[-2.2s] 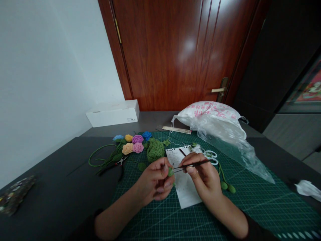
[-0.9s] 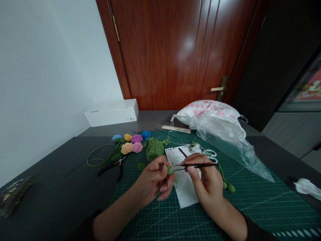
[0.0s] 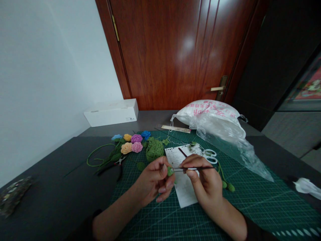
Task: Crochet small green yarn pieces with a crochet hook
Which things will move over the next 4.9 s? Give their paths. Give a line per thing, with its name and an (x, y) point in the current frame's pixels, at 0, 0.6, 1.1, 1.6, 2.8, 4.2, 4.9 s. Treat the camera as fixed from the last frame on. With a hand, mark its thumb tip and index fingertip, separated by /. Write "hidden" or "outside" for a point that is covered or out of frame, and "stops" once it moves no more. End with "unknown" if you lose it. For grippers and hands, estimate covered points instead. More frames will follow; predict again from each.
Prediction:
black tweezers: (194, 169) (194, 170) (188, 183) (193, 172) (194, 165) (192, 184) (185, 176)
left hand: (168, 167)/(170, 170) (168, 167)/(170, 170) (168, 171)/(169, 171) (168, 166)/(171, 168) (170, 171)/(170, 170) (171, 172)/(168, 168) (174, 175)/(167, 170)
right hand: (189, 170)/(185, 169) (188, 169)/(183, 172) (180, 179)/(173, 183) (187, 172)/(182, 171) (188, 166)/(184, 168) (184, 178)/(176, 179) (176, 175)/(171, 179)

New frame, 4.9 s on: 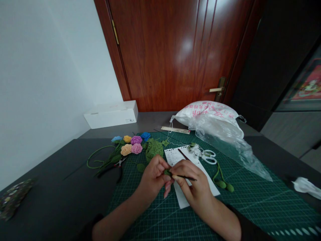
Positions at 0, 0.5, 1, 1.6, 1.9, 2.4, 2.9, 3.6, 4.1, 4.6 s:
small green crocheted bud: (167, 172) (168, 167) (168, 167) (167, 173) (165, 165) (166, 168) (167, 171) (165, 162) (165, 164) (169, 167)
black tweezers: (184, 177) (193, 184) (191, 190) (186, 174) (192, 180) (189, 187) (186, 173) (211, 142) (190, 166) (192, 157)
tuft of white stuffing: hidden hidden hidden hidden hidden hidden hidden (181, 181) (181, 181) (178, 170)
left hand: (173, 176)/(167, 170) (168, 169)/(170, 167) (171, 171)/(173, 166) (172, 175)/(168, 171) (170, 170)/(168, 165) (173, 174)/(167, 168) (168, 174)/(167, 172) (168, 163)/(171, 161) (169, 163)/(169, 165) (172, 167)/(173, 167)
right hand: (175, 176)/(170, 179) (182, 179)/(176, 177) (182, 182)/(175, 184) (175, 174)/(172, 180) (183, 178)/(177, 177) (180, 181)/(175, 184) (178, 173)/(176, 181) (205, 139)/(208, 143) (184, 169)/(187, 170) (186, 157)/(190, 161)

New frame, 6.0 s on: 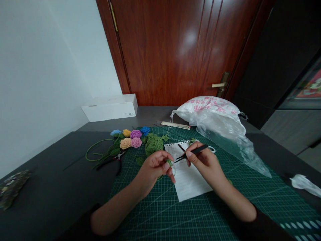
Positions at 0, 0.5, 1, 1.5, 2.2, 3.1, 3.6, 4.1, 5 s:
black tweezers: (191, 153) (190, 154) (187, 161) (193, 152) (191, 154) (191, 155) (189, 157) (191, 158) (194, 155)
left hand: (173, 165)/(173, 162) (174, 166)/(172, 163) (173, 170)/(171, 165) (172, 167)/(170, 163) (174, 170)/(173, 161) (173, 169)/(169, 164) (174, 175)/(173, 169) (175, 170)/(170, 165) (173, 170)/(170, 166)
right hand: (187, 151)/(189, 156) (185, 153)/(186, 158) (179, 162)/(178, 166) (188, 151)/(188, 155) (182, 155)/(184, 162) (185, 154)/(185, 161) (181, 158)/(181, 163) (185, 157)/(185, 162) (189, 153)/(188, 158)

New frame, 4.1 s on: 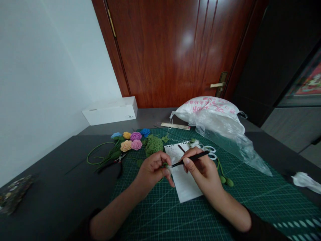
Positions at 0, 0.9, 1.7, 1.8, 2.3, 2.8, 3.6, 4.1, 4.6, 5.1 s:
black tweezers: (190, 159) (193, 156) (190, 157) (189, 158) (196, 152) (191, 161) (189, 163) (191, 159) (191, 160) (188, 161)
left hand: (174, 171)/(170, 167) (173, 172)/(170, 168) (174, 173)/(170, 169) (175, 175)/(171, 169) (174, 173)/(170, 170) (173, 173)/(169, 169) (170, 173)/(170, 167) (168, 172)/(168, 166) (169, 172)/(168, 167) (165, 175)/(169, 169)
right hand: (184, 158)/(185, 163) (188, 154)/(188, 159) (183, 157)/(184, 164) (181, 160)/(182, 166) (191, 151)/(189, 156) (184, 161)/(182, 166) (181, 163)/(179, 166) (186, 159)/(185, 161) (185, 158)/(184, 163) (180, 160)/(180, 166)

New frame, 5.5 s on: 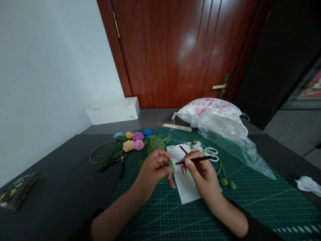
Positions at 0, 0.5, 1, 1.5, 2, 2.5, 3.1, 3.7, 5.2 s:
black tweezers: (194, 160) (188, 158) (190, 157) (196, 163) (190, 159) (188, 174) (193, 163) (191, 165) (188, 165)
tuft of white stuffing: (175, 165) (173, 169) (173, 163) (174, 164) (174, 166) (173, 172) (173, 165) (175, 171) (174, 169)
left hand: (176, 169)/(170, 160) (174, 166)/(172, 166) (173, 164)/(173, 163) (174, 163)/(171, 166) (175, 168)/(169, 169) (177, 171)/(168, 172) (175, 165)/(169, 166) (177, 173)/(168, 171) (177, 171)/(169, 171)
right hand: (185, 159)/(184, 165) (183, 158)/(184, 166) (189, 154)/(188, 161) (190, 163)/(187, 164) (185, 157)/(185, 165) (178, 172)/(176, 177) (187, 163)/(183, 165) (181, 166)/(180, 172) (180, 167)/(179, 171)

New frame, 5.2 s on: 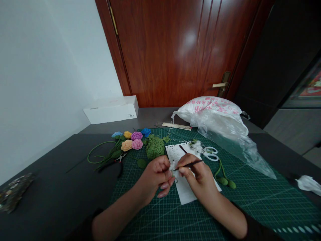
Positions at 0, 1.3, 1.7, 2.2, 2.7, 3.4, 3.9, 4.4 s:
black tweezers: (188, 165) (194, 160) (190, 167) (195, 161) (191, 161) (194, 163) (191, 161) (201, 157)
right hand: (180, 167)/(179, 171) (190, 160)/(189, 162) (182, 166)/(181, 170) (190, 161)/(188, 162) (183, 162)/(183, 167) (189, 163)/(186, 164) (183, 163)/(183, 169) (195, 159)/(191, 159)

